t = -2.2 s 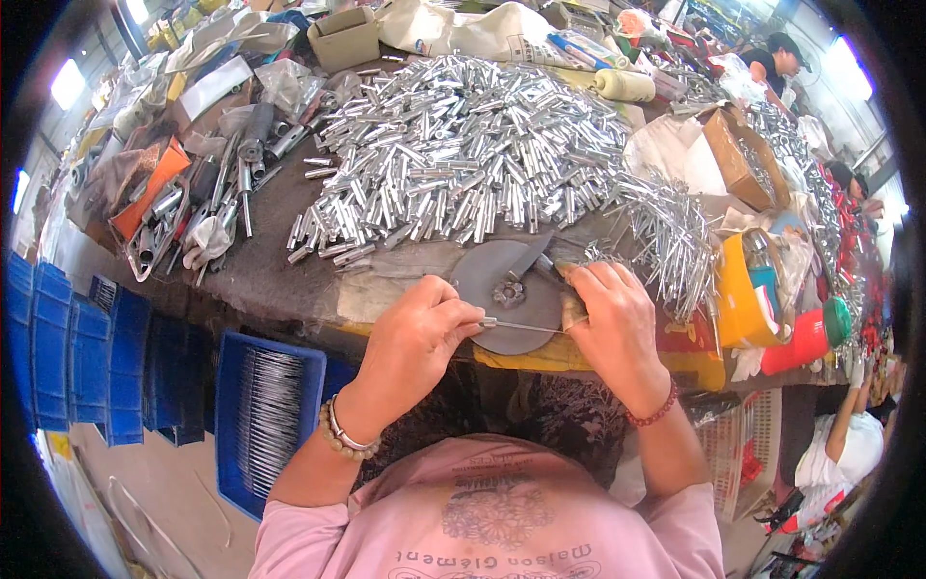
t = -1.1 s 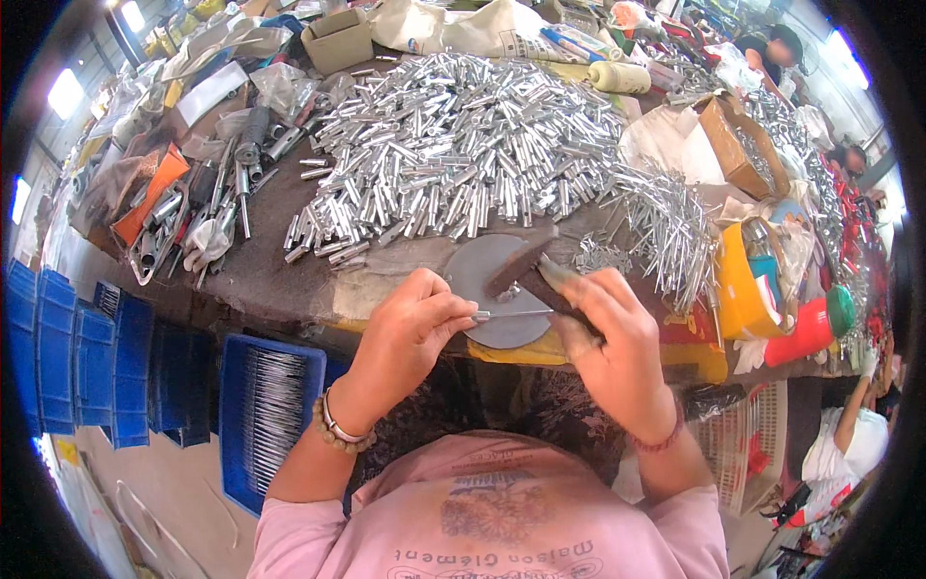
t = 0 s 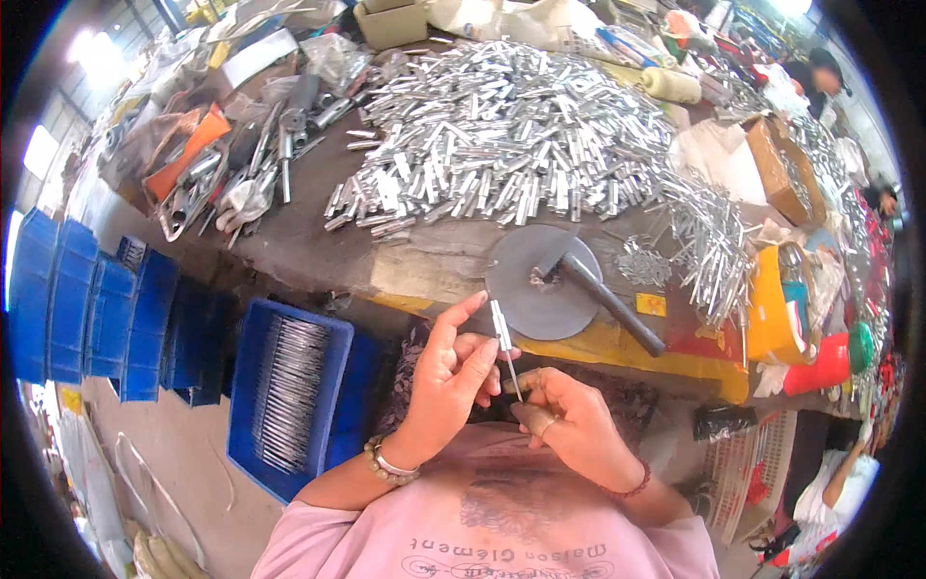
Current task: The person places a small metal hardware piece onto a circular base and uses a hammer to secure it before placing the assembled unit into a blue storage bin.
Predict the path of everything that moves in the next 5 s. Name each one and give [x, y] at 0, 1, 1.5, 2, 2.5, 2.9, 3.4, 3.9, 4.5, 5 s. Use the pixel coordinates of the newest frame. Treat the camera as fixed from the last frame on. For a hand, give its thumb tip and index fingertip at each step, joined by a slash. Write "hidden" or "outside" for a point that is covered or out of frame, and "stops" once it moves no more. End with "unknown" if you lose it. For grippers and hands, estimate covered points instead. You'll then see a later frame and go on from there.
metal socket with hinged rod: [505, 343] [283, 457] hidden hidden hidden hidden hidden hidden hidden hidden
short silver metal socket: hidden hidden hidden [389, 219] [390, 226] [484, 275] [505, 305] [519, 307] stops
thin metal rod: hidden hidden hidden hidden hidden hidden [682, 303] [550, 317] stops
left hand: [493, 344]/[476, 295] [261, 441]/[255, 436] [235, 398]/[236, 398] [393, 234]/[387, 208] [387, 239]/[386, 224] [474, 269]/[482, 250] [499, 305]/[505, 293] [508, 314]/[510, 295] stops
right hand: [517, 412]/[514, 391] [492, 388]/[489, 366] [511, 390]/[498, 374] [520, 403]/[511, 379] [568, 404]/[562, 380] [714, 279]/[712, 264] [698, 319]/[703, 308] [581, 334]/[584, 324] [578, 339]/[577, 324] [579, 331]/[580, 326]

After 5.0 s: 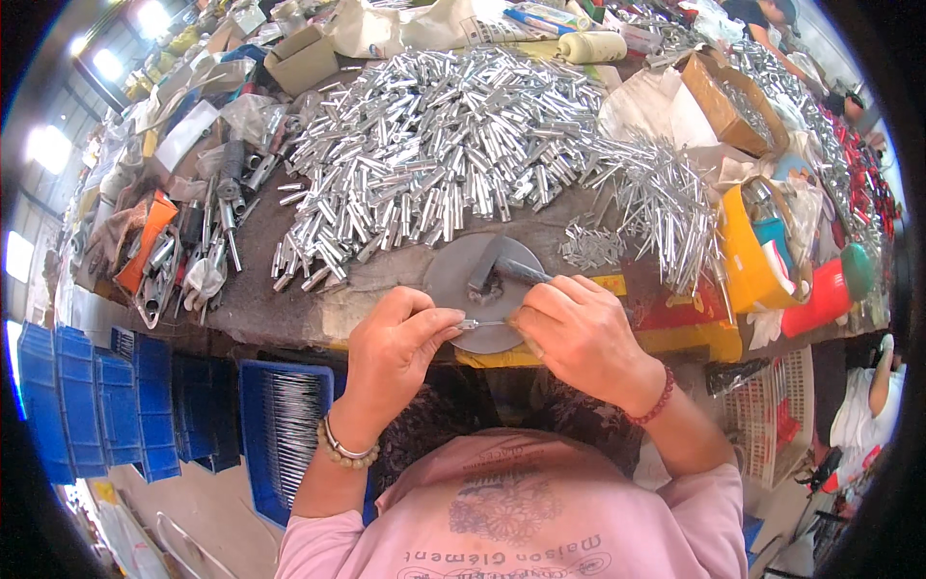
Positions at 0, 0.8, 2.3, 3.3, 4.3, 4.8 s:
hammer with dark handle: [527, 275] [527, 275] [527, 275] [531, 309] [550, 278] [550, 278]
thin metal rod: [492, 323] [511, 321] [487, 319] [500, 314] [493, 347] [485, 382]
left hand: [452, 334]/[454, 316] [448, 334]/[450, 315] [461, 329]/[461, 310] [457, 329]/[454, 310] [456, 339]/[457, 316] [444, 355]/[426, 314]
right hand: [530, 333]/[528, 328] [626, 276]/[626, 275] [498, 324]/[498, 314] [567, 350]/[542, 325] [532, 369]/[533, 357] [499, 413]/[496, 401]

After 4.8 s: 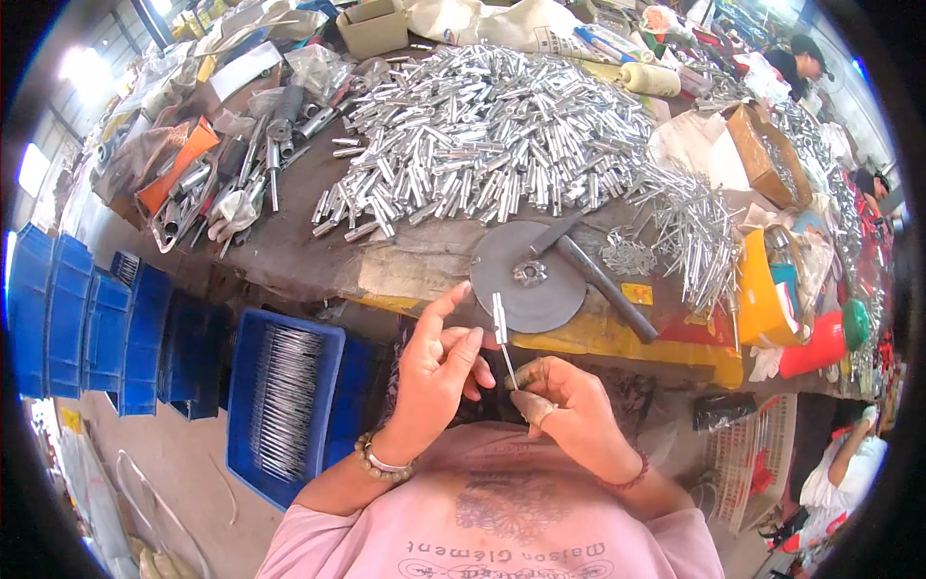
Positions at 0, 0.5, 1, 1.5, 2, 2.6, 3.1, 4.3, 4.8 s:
short silver metal socket: [499, 314] [361, 332] [271, 457] hidden hidden hidden hidden hidden hidden
thin metal rod: [509, 365] [387, 383] [290, 469] hidden hidden hidden hidden hidden hidden
short silver metal socket: hidden hidden hidden hidden hidden [355, 229] [475, 276] [499, 296] [491, 300]
left hand: [476, 331]/[462, 289] [368, 355]/[347, 326] [256, 452]/[251, 448] [238, 447]/[244, 447] [336, 263]/[327, 254] [376, 246]/[353, 210] [492, 293]/[485, 257] [489, 303]/[490, 288] [482, 308]/[488, 290]
right hand: [517, 398]/[514, 387] [492, 400]/[484, 377] [490, 388]/[481, 376] [499, 384]/[490, 378] [499, 398]/[484, 385] [542, 409]/[532, 386] [675, 288]/[687, 276] [565, 320]/[561, 312] [605, 292]/[608, 280]

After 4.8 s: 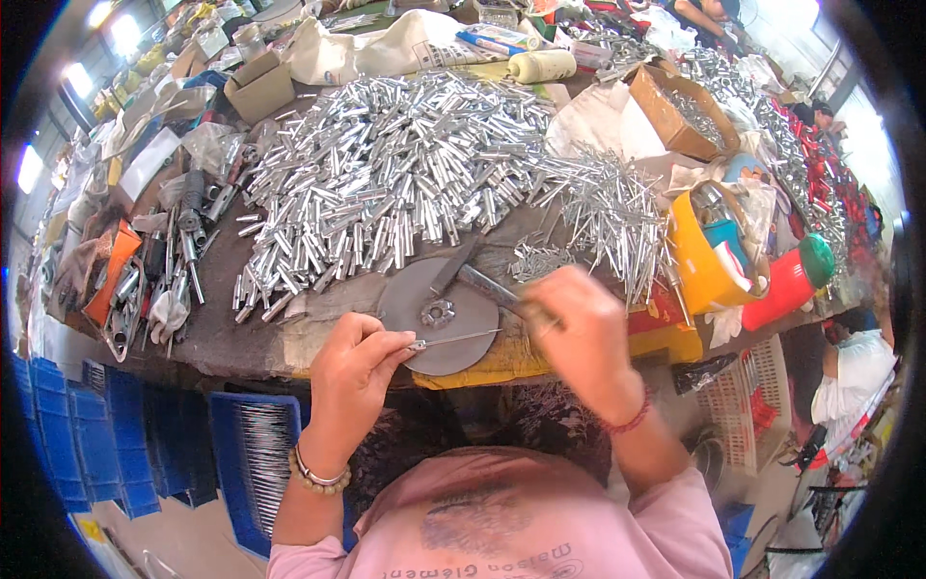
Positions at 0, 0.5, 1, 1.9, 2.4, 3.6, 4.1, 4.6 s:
hammer with dark handle: [489, 288] [489, 288] [489, 288] [489, 288] [489, 288] [511, 323] [480, 307] [484, 336]
right hand: [529, 308]/[528, 296] [557, 281]/[557, 269] [568, 286]/[568, 274] [445, 343]/[447, 329] [443, 339]/[446, 328] [522, 364]/[494, 333] [515, 337]/[494, 296] [527, 370]/[501, 350]

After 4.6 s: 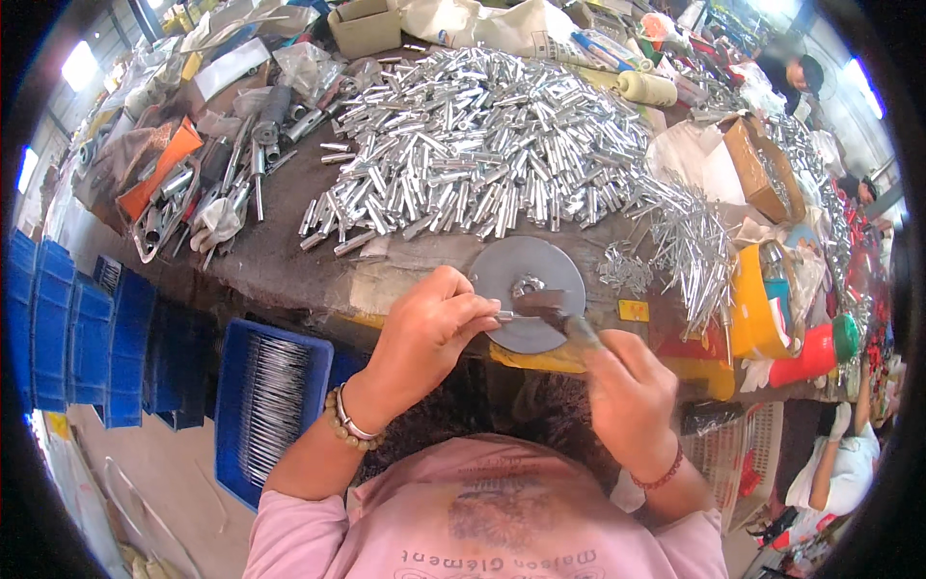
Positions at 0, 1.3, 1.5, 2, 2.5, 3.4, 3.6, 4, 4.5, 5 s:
hammer with dark handle: [569, 323] [617, 248] [579, 251] [585, 238] [599, 235] [605, 240] [606, 242] [602, 242] [581, 234] [624, 231]
short silver metal socket: [502, 316] [517, 249] stops
thin metal rod: [530, 318] [553, 246] [544, 250] [545, 248] [553, 249] [559, 262] [557, 262] [545, 246] [542, 248] [558, 243]
left hand: [485, 324]/[494, 303] [506, 261]/[501, 248] [505, 262]/[500, 248] [505, 262]/[502, 250] [506, 262]/[501, 250] [503, 264]/[502, 250] stops
right hand: [595, 366]/[582, 340] [618, 309]/[609, 252] [608, 309]/[582, 265] [604, 296]/[591, 238] [613, 299]/[592, 247] [619, 299]/[596, 248] [623, 300]/[615, 250] [613, 302]/[612, 245] [599, 303]/[573, 252] [635, 298]/[623, 238]

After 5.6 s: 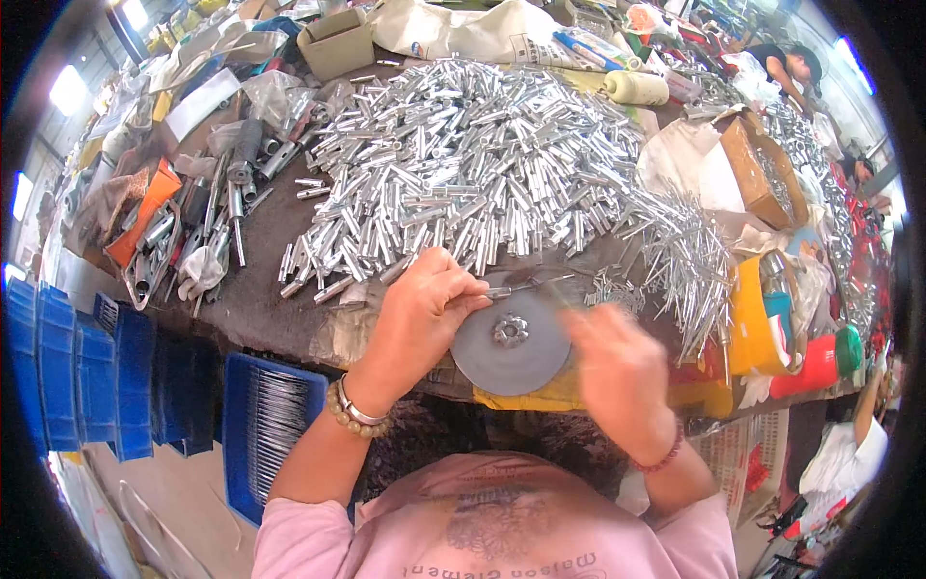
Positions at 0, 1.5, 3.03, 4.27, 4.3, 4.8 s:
hammer with dark handle: [550, 294] [558, 293] [562, 320] [562, 320] [562, 320] [545, 307]
short silver metal socket: [498, 292] [493, 323] [430, 373] [497, 365] [499, 363] [423, 305]
thin metal rod: [541, 284] [539, 323] [440, 439] [532, 376] [534, 374] [472, 276]
left hand: [480, 307]/[480, 289] [472, 333]/[472, 318] [431, 407]/[397, 355] [493, 379]/[495, 361] [495, 375]/[498, 357] [417, 312]/[421, 309]
right hand: [582, 339]/[561, 302] [580, 331]/[570, 280] [500, 459]/[481, 412] [566, 391]/[560, 383] [569, 387]/[563, 379] [568, 333]/[567, 302]

